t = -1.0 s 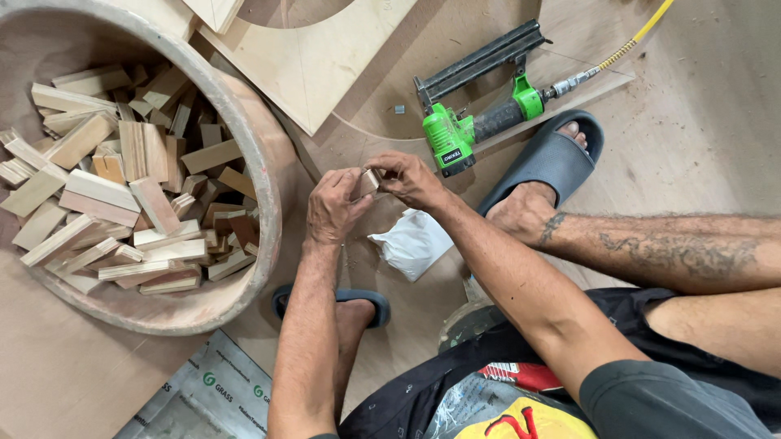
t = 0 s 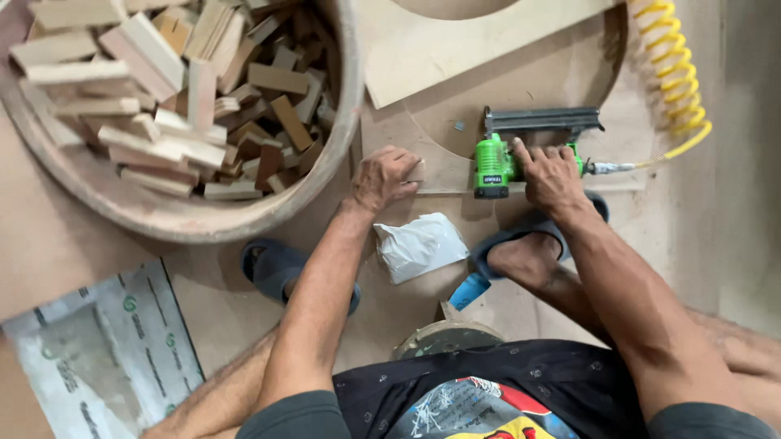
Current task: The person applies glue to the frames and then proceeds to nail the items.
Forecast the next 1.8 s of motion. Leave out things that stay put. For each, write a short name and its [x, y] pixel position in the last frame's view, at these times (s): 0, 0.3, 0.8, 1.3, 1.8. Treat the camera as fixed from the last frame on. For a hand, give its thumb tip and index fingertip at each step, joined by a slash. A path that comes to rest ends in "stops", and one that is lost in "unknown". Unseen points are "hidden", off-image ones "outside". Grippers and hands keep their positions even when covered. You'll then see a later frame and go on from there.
green pneumatic nail gun: [531, 151] [520, 165] [459, 160] [455, 157] [457, 164]
left hand: [420, 181]/[410, 167] [421, 177]/[412, 167] [432, 173]/[422, 165] [432, 167]/[424, 163] [424, 168]/[424, 163]
right hand: [531, 182]/[517, 140] [528, 185]/[523, 162] [487, 184]/[504, 185] [484, 181]/[504, 170] [485, 189]/[502, 179]

